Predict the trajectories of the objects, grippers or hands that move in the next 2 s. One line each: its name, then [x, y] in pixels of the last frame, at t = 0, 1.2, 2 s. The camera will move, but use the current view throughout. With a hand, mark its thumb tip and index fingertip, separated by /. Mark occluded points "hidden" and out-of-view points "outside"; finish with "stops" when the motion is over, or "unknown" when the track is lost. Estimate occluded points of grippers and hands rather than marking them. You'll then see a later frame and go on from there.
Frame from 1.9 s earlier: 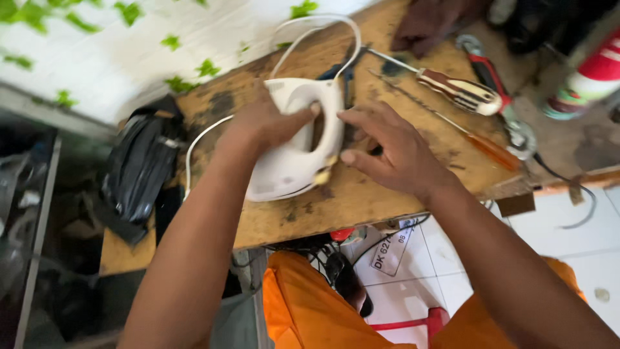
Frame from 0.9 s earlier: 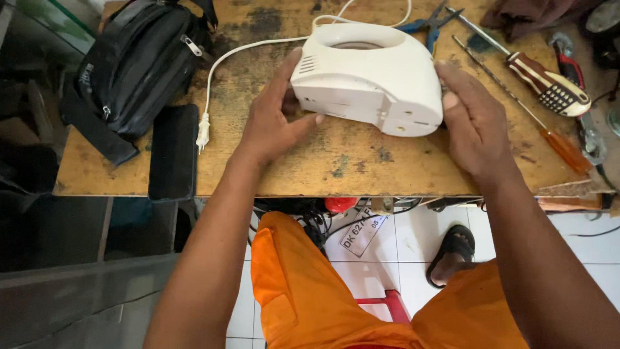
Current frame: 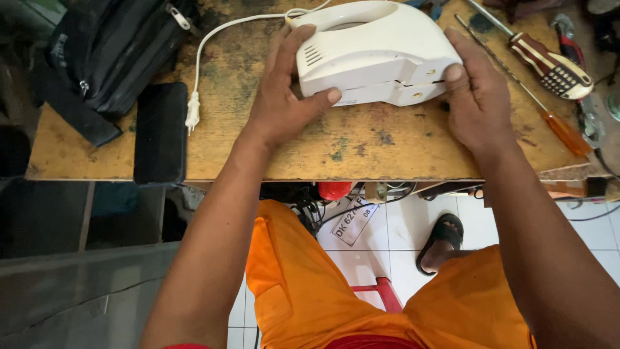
white electric hand mixer with cord: [376, 56] [378, 68] [384, 75]
left hand: [335, 95]/[314, 32] [337, 102]/[308, 33] [310, 79]/[315, 53]
right hand: [454, 68]/[453, 33] [435, 80]/[451, 44] [436, 77]/[445, 51]

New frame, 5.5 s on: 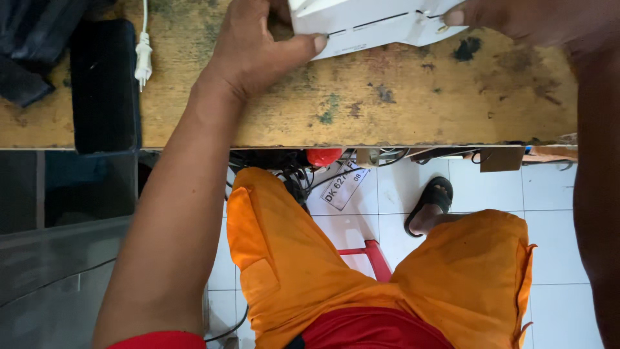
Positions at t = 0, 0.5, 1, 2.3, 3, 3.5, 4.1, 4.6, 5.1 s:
white electric hand mixer with cord: [373, 19] [371, 16] outside outside outside outside outside outside outside
left hand: [316, 44]/[296, 19] [334, 37]/outside [328, 34]/outside [425, 25]/outside [410, 20]/outside [409, 15]/outside [402, 21]/outside [405, 28]/outside [405, 29]/outside

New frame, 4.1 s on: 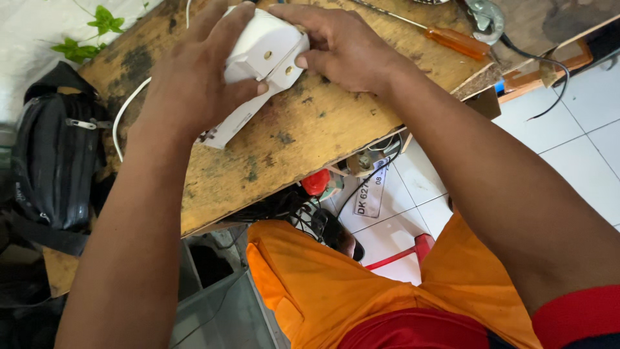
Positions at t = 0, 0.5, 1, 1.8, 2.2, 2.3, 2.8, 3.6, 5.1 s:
white electric hand mixer with cord: [244, 72] [239, 73] [238, 73] [235, 69] [228, 81] [224, 77] [230, 80] [216, 71] [223, 94]
left hand: [256, 88]/[244, 6] [262, 90]/[248, 10] [265, 89]/[248, 8] [270, 91]/[248, 11] [221, 61]/[219, 14] [185, 55]/[195, 22] [177, 66]/[189, 94] [173, 87]/[161, 78] [192, 99]/[163, 87]
right hand: [300, 60]/[270, 10] [299, 66]/[268, 19] [297, 67]/[268, 12] [292, 81]/[266, 13] [286, 75]/[265, 16] [288, 74]/[261, 16] [273, 39]/[265, 29] [282, 67]/outside [276, 115]/[254, 31]

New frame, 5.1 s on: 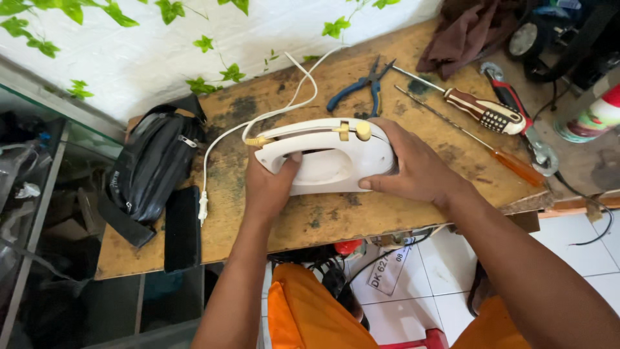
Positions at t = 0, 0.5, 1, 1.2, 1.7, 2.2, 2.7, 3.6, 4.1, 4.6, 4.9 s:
left hand: [299, 155]/[276, 138] [321, 159]/[309, 112] [315, 139]/[310, 123] [308, 134]/[306, 129] [305, 131]/[301, 129] [306, 136]/[300, 130] [329, 147]/[301, 126] [340, 147]/[312, 121] [337, 148]/[307, 123] [337, 143]/[314, 110] [338, 142]/[324, 111]
right hand: [364, 186]/[367, 122] [363, 188]/[366, 123] [362, 192]/[368, 123] [362, 191]/[368, 119] [346, 133]/[343, 124] [348, 124]/[360, 121] [358, 122]/[369, 120] [356, 161]/[351, 114] [348, 125]/[362, 125] [349, 123]/[362, 122] [352, 121]/[366, 124]

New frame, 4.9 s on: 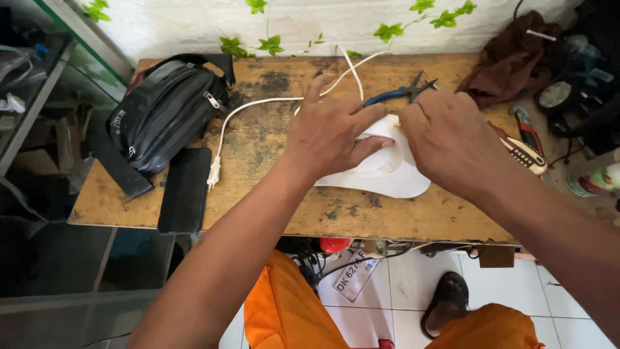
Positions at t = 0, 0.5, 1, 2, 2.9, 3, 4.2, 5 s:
white electric hand mixer with cord: [368, 158] [370, 151] [380, 152] [366, 151] [381, 154] [381, 150] [364, 150] [380, 151]
left hand: [390, 138]/[384, 104] [392, 143]/[388, 111] [396, 145]/[382, 111] [400, 144]/[370, 115] [388, 108]/[362, 109] [383, 101]/[357, 107] [367, 101]/[337, 126] [408, 127]/[396, 105]
right hand: [408, 121]/[418, 128] [402, 196]/[423, 119] [398, 193]/[419, 124] [386, 175]/[399, 114] [416, 181]/[432, 118] [420, 184]/[435, 117] [416, 157]/[427, 111] [416, 155]/[425, 114]

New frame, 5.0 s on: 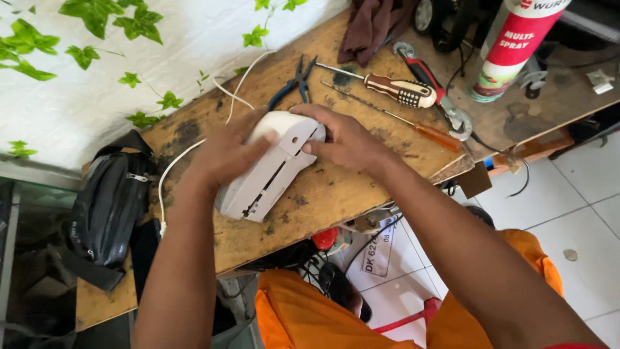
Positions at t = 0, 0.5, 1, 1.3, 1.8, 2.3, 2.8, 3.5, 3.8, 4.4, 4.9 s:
white electric hand mixer with cord: [269, 163] [273, 166] [272, 167] [267, 165] [263, 159] [261, 156] [254, 158] [258, 166] [257, 164] stops
left hand: [272, 134]/[267, 113] [292, 153]/[280, 111] [288, 168]/[281, 112] [264, 152]/[248, 113] [217, 160]/[200, 151] [222, 163]/[179, 155] [223, 171]/[169, 157] [224, 171]/[198, 158] [235, 169]/[204, 156] stops
right hand: [303, 150]/[294, 109] [306, 156]/[299, 107] [304, 158]/[294, 113] [305, 155]/[293, 115] [307, 159]/[301, 118] [310, 161]/[305, 129] [302, 174]/[296, 119] [301, 182]/[292, 125] [292, 191]/[287, 117] [292, 189]/[270, 125] [285, 188]/[277, 116]

